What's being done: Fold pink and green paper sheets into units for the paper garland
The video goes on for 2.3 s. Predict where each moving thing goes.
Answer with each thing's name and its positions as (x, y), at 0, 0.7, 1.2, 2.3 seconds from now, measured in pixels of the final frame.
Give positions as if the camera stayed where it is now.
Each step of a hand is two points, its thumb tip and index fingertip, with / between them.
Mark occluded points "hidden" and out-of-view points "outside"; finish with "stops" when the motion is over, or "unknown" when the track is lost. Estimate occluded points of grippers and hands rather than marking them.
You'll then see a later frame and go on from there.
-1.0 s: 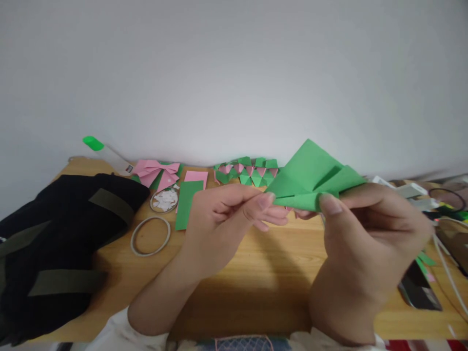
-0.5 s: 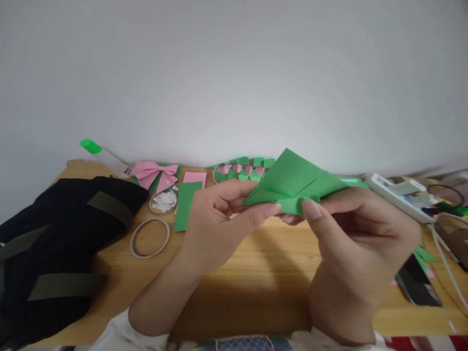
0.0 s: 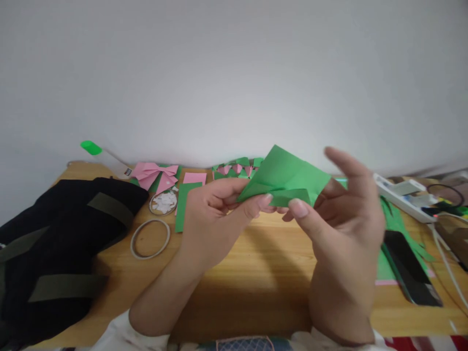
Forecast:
green origami paper sheet: (284, 180) (291, 177) (286, 179) (275, 176)
left hand: (272, 195)/(273, 193) (272, 208)/(291, 184) (267, 199)/(271, 186) (250, 197)/(251, 203)
right hand: (283, 201)/(320, 156) (287, 194)/(291, 206) (277, 201)/(287, 211) (278, 209)/(294, 215)

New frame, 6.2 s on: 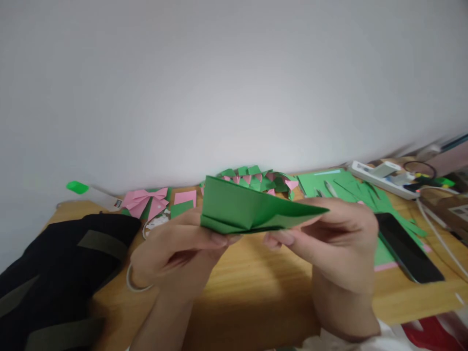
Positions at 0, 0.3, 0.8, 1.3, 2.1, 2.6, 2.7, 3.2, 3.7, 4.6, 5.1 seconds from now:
green origami paper sheet: (250, 209) (239, 187) (249, 193) (256, 183) (254, 207) (236, 206) (228, 202) (228, 202) (242, 203) (254, 203) (255, 200)
left hand: (233, 237)/(225, 241) (226, 210)/(213, 217) (246, 211)/(227, 185) (232, 205)/(203, 164) (262, 233)/(258, 236) (225, 192)/(219, 193) (215, 187)/(210, 189) (217, 192)/(210, 194) (222, 208)/(236, 198) (240, 226)/(247, 204) (241, 227)/(255, 201)
right hand: (269, 231)/(278, 240) (279, 207)/(271, 214) (248, 215)/(258, 235) (269, 205)/(266, 226) (265, 195)/(264, 198) (282, 200)/(263, 187) (273, 207)/(255, 193) (252, 210)/(234, 209) (265, 209)/(245, 197) (265, 215)/(267, 212) (267, 198)/(275, 196)

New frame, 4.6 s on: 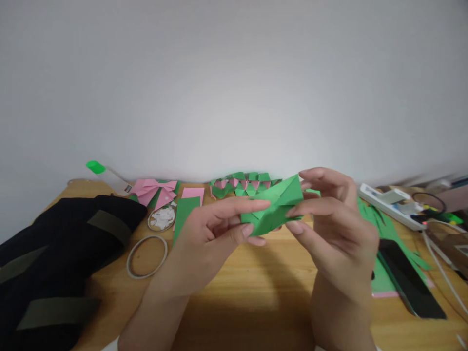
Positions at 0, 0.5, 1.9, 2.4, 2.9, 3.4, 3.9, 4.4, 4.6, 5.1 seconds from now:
green origami paper sheet: (276, 206) (276, 203) (281, 198) (279, 198) (271, 199) (269, 199) (271, 196) (288, 192) (290, 193) (287, 186)
left hand: (259, 226)/(274, 205) (259, 227)/(281, 203) (269, 216)/(273, 208) (267, 217)/(273, 209) (265, 215)/(267, 204) (264, 215)/(269, 206) (265, 213)/(251, 177) (265, 216)/(252, 176) (262, 218)/(273, 205) (250, 208)/(258, 199)
right hand: (284, 219)/(289, 216) (287, 204)/(296, 203) (291, 202)/(284, 211) (288, 199)/(286, 225) (277, 204)/(278, 232) (272, 207)/(278, 233) (273, 203)/(275, 222) (293, 197)/(296, 221) (299, 193)/(299, 216) (305, 203)/(328, 179)

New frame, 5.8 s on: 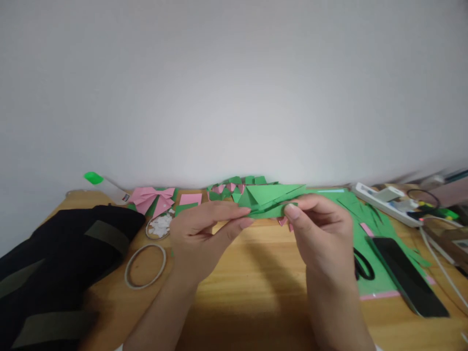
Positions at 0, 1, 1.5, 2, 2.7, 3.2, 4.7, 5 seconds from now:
green origami paper sheet: (269, 199) (244, 247) (244, 249) (241, 249) (242, 249) stops
left hand: (248, 215)/(253, 209) (233, 251)/(232, 258) (232, 253)/(240, 250) (225, 285)/(239, 259) (220, 295)/(233, 261) (217, 295)/(227, 264) (221, 290)/(234, 259) (221, 290)/(234, 259)
right hand: (283, 206)/(288, 212) (252, 250)/(252, 252) (248, 251)/(249, 253) (249, 249)/(251, 254) (249, 249)/(252, 255) (250, 249)/(252, 255) (237, 277)/(236, 258) (236, 278)/(237, 257)

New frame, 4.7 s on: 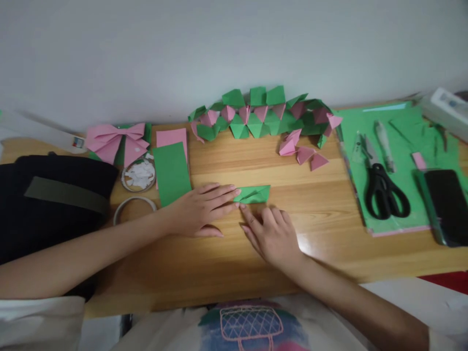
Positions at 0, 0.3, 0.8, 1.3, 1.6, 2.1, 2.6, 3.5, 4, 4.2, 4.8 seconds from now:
green origami paper sheet: (251, 195) (252, 194) (251, 194) (251, 194) (252, 195) (249, 192) (247, 186) (247, 200) (244, 199) (244, 197) (241, 194)
left hand: (226, 237)/(238, 206) (226, 236)/(238, 206) (226, 226)/(233, 209) (226, 221)/(232, 209) (222, 221)/(232, 206) (236, 214)/(235, 211) (227, 188)/(226, 174) (246, 201)/(243, 178) (247, 215)/(243, 176) (245, 209)/(246, 177) (238, 189)/(240, 179)
right hand: (243, 224)/(241, 206) (241, 224)/(242, 204) (260, 219)/(260, 202) (262, 218)/(264, 201) (259, 222)/(264, 202) (260, 197)/(262, 191) (260, 194)/(261, 199) (255, 210)/(247, 182) (253, 205)/(247, 188) (252, 204)/(250, 194) (247, 196)/(251, 191)

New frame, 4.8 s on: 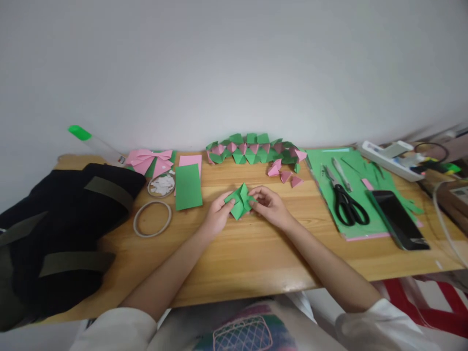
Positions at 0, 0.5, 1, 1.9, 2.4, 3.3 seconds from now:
green origami paper sheet: (240, 202) (240, 202) (244, 202) (249, 204) (244, 201) (250, 188)
left hand: (238, 197)/(239, 192) (241, 200)/(241, 194) (233, 195)/(232, 190) (237, 204)/(231, 208) (216, 186)/(218, 185) (241, 203)/(234, 199)
right hand: (245, 199)/(247, 199) (244, 202)/(247, 203) (252, 194)/(250, 189) (258, 191)/(254, 192) (255, 205)/(255, 192) (247, 208)/(249, 209)

